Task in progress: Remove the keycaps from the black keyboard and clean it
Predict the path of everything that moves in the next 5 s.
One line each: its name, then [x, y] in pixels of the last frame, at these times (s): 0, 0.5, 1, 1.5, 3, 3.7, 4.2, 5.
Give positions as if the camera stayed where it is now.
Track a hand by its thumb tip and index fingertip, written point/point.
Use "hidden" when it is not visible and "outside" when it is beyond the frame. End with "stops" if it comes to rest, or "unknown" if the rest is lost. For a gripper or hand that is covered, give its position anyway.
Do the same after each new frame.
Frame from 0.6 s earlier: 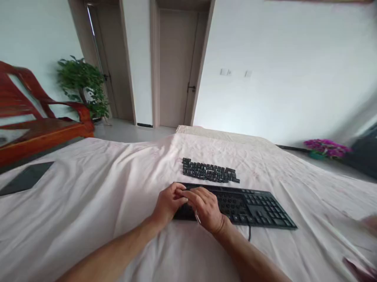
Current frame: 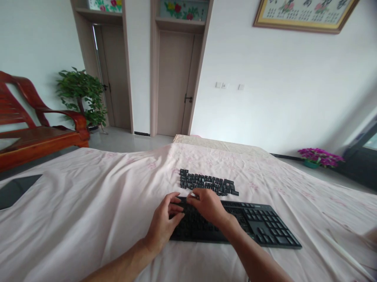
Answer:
metal key ring pry tool: [192, 195] hidden hidden hidden [211, 216] [221, 210] [232, 217] [230, 226]
left hand: [180, 213]/[178, 195] [175, 208]/[179, 195] [175, 208]/[179, 195] [175, 208]/[179, 196] [208, 239]/[208, 233] [211, 239]/[208, 233] [207, 241]/[208, 226] [211, 233]/[208, 238]
right hand: [190, 198]/[191, 201] [196, 169]/[196, 170] [194, 170]/[193, 170] [195, 161]/[194, 168] [198, 222]/[204, 231] [205, 214]/[209, 227] [213, 217]/[213, 229] [209, 224]/[214, 241]

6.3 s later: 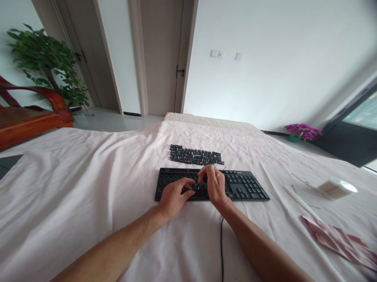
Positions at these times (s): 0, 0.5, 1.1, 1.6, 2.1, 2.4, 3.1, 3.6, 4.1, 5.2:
black keyboard: [210, 184] [210, 184] [210, 184] [210, 184] [210, 184] [210, 184] [208, 189] stops
metal key ring pry tool: [218, 168] hidden hidden hidden hidden hidden hidden [222, 170] [240, 179] [209, 200]
black spacebar keycap: [191, 187] [193, 173] [195, 142] [192, 144] stops
left hand: [193, 192]/[196, 184] [187, 182]/[188, 172] [170, 170]/[172, 160] [170, 170]/[172, 164] [170, 170]/[172, 165] [171, 170]/[174, 167] [171, 171]/[172, 169] [200, 213]/[206, 202] [202, 202]/[206, 194] [205, 204]/[207, 204]
right hand: [210, 165]/[200, 177] [198, 173]/[200, 182] [205, 143]/[204, 145] [200, 143]/[201, 144] [200, 146]/[200, 147] [203, 144]/[204, 147] [218, 170]/[223, 178] [222, 169]/[219, 177] [222, 178]/[214, 183] [197, 197]/[201, 202]

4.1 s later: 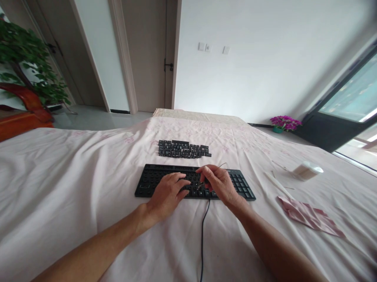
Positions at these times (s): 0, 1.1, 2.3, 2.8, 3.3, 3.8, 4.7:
metal key ring pry tool: [220, 167] [193, 189] [215, 184] [192, 175] hidden hidden hidden
small black keycap: hidden hidden hidden [188, 181] [192, 145] stops
left hand: [187, 191]/[191, 184] [191, 193]/[192, 193] [195, 192]/[196, 189] [188, 184]/[186, 169] [177, 179]/[181, 169] [177, 179]/[182, 174] [179, 179]/[183, 175]
right hand: [204, 167]/[197, 173] [181, 187]/[186, 192] [202, 178]/[197, 192] [193, 176]/[190, 177] [194, 148]/[195, 149] [195, 140]/[195, 141] [199, 132]/[195, 143]

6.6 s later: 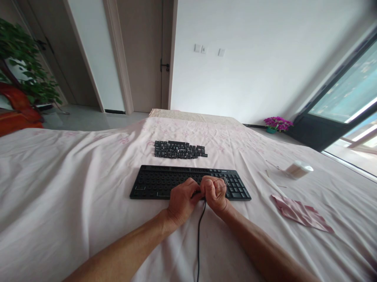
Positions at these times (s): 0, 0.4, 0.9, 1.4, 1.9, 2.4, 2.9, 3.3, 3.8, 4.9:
metal key ring pry tool: [221, 183] [219, 185] [194, 171] hidden hidden hidden [224, 158] [220, 170] [214, 185] [224, 179]
small black keycap: hidden [196, 182] [189, 175] [194, 141] [192, 144] stops
left hand: [203, 192]/[201, 196] [194, 186]/[195, 179] [187, 182]/[187, 168] [183, 180]/[185, 172] [182, 180]/[185, 171] [182, 180]/[185, 171] [189, 185]/[193, 179] [200, 200]/[202, 191] [200, 200]/[201, 193] [207, 188]/[207, 189]
right hand: [206, 179]/[205, 195] [203, 178]/[197, 182] [191, 178]/[194, 181] [197, 139]/[197, 140] [193, 142]/[194, 143] [193, 136]/[196, 141] [211, 156]/[204, 167] [208, 176]/[206, 187] [200, 182]/[203, 194] [212, 178]/[208, 192]

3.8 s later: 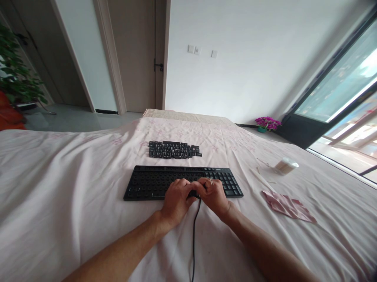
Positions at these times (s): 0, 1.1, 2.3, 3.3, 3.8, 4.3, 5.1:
metal key ring pry tool: [209, 183] [218, 177] hidden hidden hidden hidden [212, 172]
small black keycap: hidden [201, 187] [192, 142] [189, 144] stops
left hand: [195, 199]/[196, 191] [201, 186]/[202, 187] [179, 176]/[182, 171] [178, 177]/[181, 171] [179, 177]/[182, 171] [180, 177]/[184, 172] [192, 189]/[200, 189]
right hand: [194, 181]/[198, 192] [206, 176]/[202, 190] [194, 142]/[194, 142] [196, 145]/[196, 144] [197, 146]/[195, 145] [198, 145]/[197, 144] [210, 173]/[209, 173]

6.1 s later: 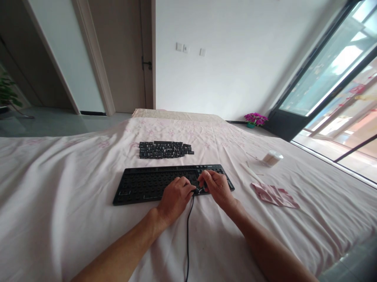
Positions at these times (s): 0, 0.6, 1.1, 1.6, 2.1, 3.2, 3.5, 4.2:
metal key ring pry tool: [213, 179] [206, 177] [206, 175] [210, 177] [221, 167] hidden hidden hidden
small black keycap: hidden hidden hidden hidden [203, 187] [191, 143] [187, 140] [186, 143]
left hand: [191, 193]/[197, 189] [193, 193]/[196, 188] [192, 193]/[196, 188] [198, 191]/[196, 189] [203, 190]/[201, 188] [170, 179]/[173, 176] stops
right hand: [203, 171]/[199, 181] [199, 173]/[200, 182] [195, 176]/[197, 186] [196, 179]/[199, 189] [210, 167]/[208, 184] [195, 143]/[195, 145] [190, 140]/[190, 140] [189, 141]/[188, 142]

